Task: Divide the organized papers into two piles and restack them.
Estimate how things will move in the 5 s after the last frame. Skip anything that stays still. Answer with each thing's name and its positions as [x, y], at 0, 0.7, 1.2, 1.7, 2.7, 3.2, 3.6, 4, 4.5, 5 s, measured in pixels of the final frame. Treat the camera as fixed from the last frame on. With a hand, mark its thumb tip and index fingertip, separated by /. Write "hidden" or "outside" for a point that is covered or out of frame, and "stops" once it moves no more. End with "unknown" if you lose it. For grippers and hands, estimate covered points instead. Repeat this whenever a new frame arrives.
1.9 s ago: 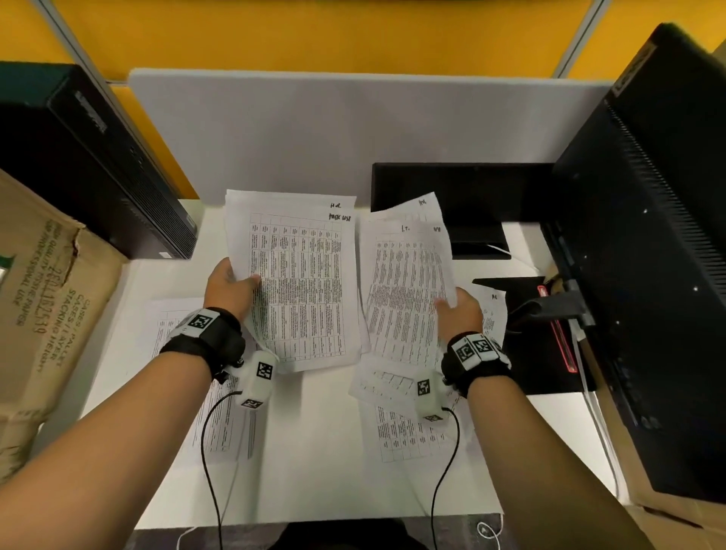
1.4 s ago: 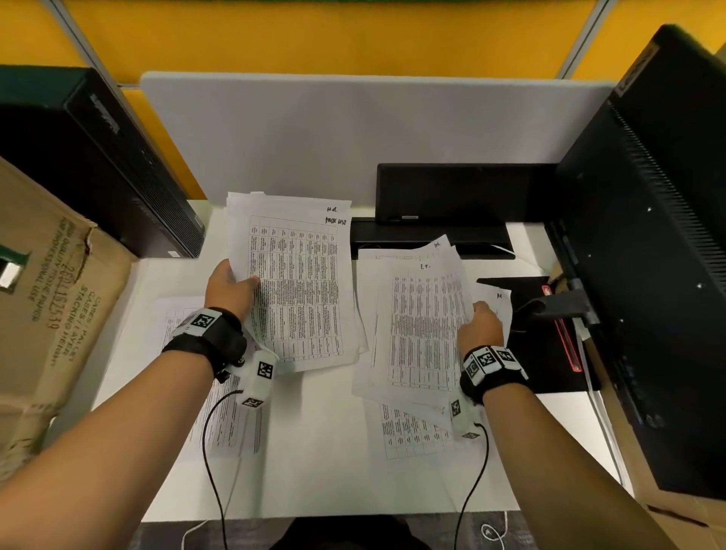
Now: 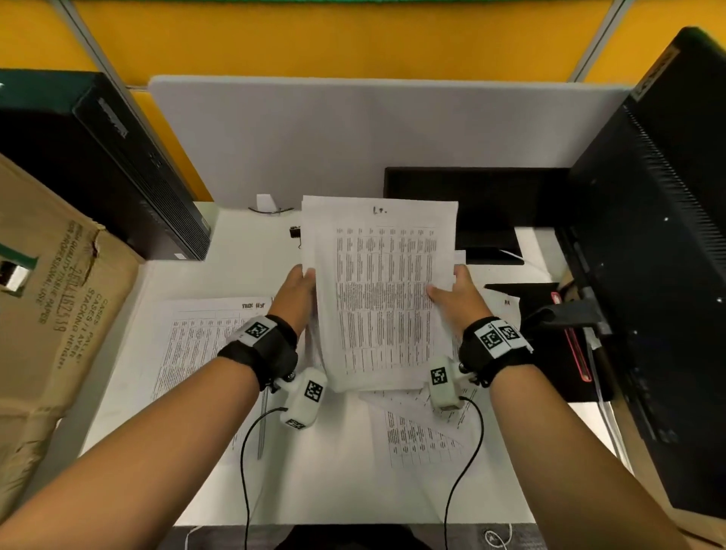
stack of printed papers: [380, 294] [328, 279] [293, 271] [326, 280] [327, 281] [376, 277] [339, 285] [322, 285] [300, 279] [295, 277]
printed sheets marked HR: [501, 308] [501, 308] [408, 336] [454, 351] [418, 248] hidden hidden hidden hidden hidden
printed sheets marked I.T.: [414, 406] [414, 406] [414, 406] [414, 406] [414, 406] [414, 406] [414, 406] [443, 363] [461, 329] [411, 404]
left hand: [317, 264]/[325, 267] [285, 291]/[281, 271] [250, 285]/[249, 274] [283, 288]/[279, 270] [305, 280]/[304, 257] [329, 272]/[316, 268] [288, 286]/[283, 269] [274, 287]/[269, 270] [249, 282]/[242, 265] [248, 281]/[242, 265]
right hand: [427, 284]/[437, 267] [437, 333]/[476, 311] [453, 330]/[456, 341] [496, 365]/[505, 358] [461, 254]/[463, 245] [424, 281]/[438, 258] [456, 345]/[483, 335] [479, 366]/[503, 344] [507, 310]/[500, 308] [461, 376]/[472, 370]

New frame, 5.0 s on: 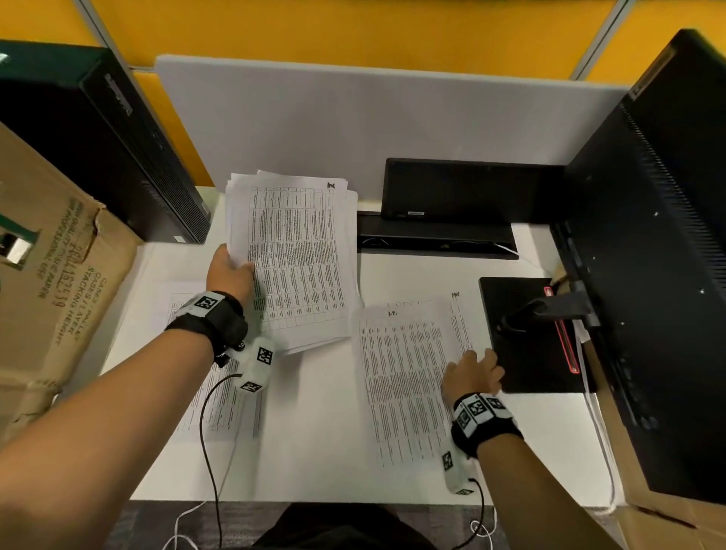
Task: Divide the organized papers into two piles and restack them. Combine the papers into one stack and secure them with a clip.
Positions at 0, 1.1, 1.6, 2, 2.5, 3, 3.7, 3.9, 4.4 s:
stack of printed papers: [295, 262] [292, 266] [384, 276] [382, 248] [377, 246] [378, 251] [376, 260] [380, 260] [233, 296]
printed sheets marked I.T.: [406, 380] [449, 250] [387, 272] hidden hidden hidden hidden hidden hidden
left hand: [248, 264]/[242, 248] [243, 265]/[239, 250] [318, 262]/[326, 250] [333, 244]/[327, 233] [345, 235]/[328, 226] [313, 195]/[316, 218] [317, 247]/[317, 231] [316, 268]/[319, 259] [168, 279]/[168, 275]
right hand: [454, 364]/[465, 360] [500, 254]/[494, 254] [434, 264]/[440, 255] [428, 254]/[433, 238] [416, 241]/[422, 224] [445, 202]/[436, 217] [430, 263]/[424, 243] [424, 273]/[418, 256] [280, 288]/[276, 284]

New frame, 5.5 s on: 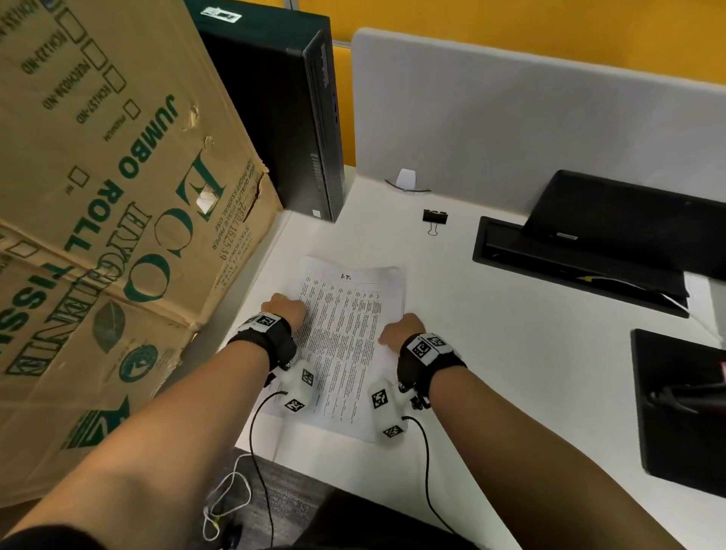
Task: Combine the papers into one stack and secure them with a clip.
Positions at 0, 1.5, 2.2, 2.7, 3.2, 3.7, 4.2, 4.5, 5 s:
stack of printed papers: [340, 344] [541, 275] [536, 283] [536, 290] [532, 287] [495, 332] [457, 386] stops
left hand: [299, 311]/[285, 305] [517, 235]/[519, 232] [520, 239]/[514, 231] [536, 217]/[526, 243] [515, 246]/[512, 230] [485, 241]/[478, 237] [442, 306]/[440, 304] [440, 308]/[454, 288] [422, 306]/[438, 288]
right hand: [387, 332]/[396, 329] [642, 289]/[654, 267] [660, 268]/[671, 257] [683, 249]/[675, 257] [683, 279]/[685, 254] [632, 275]/[627, 263] [549, 326]/[546, 308] [546, 326]/[537, 314] [506, 247]/[507, 239]

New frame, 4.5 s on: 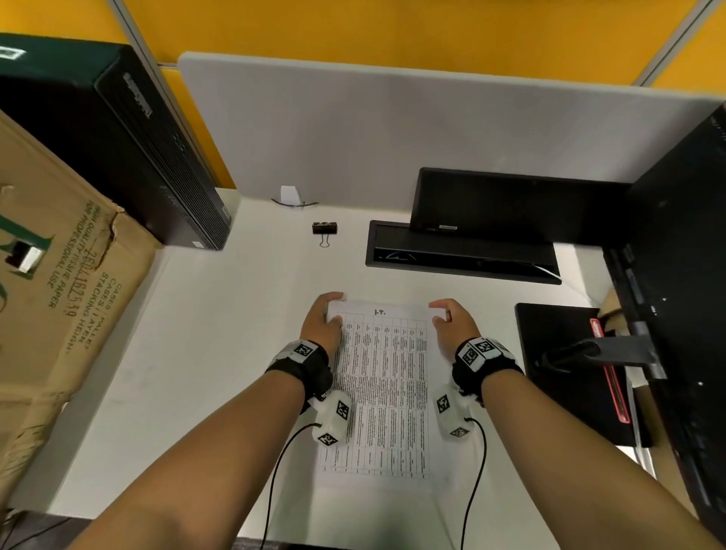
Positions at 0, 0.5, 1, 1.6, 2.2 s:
black binder clip: [324, 230] [324, 230] [310, 224] [389, 358] [401, 374]
left hand: [334, 321]/[345, 297] [318, 321]/[330, 300] [311, 324]/[320, 303] [338, 328]/[351, 306] [337, 331]/[345, 306]
right hand: [439, 317]/[431, 307] [387, 249]/[390, 240] [327, 230]/[326, 226] [398, 340]/[395, 346] [403, 366]/[412, 347]

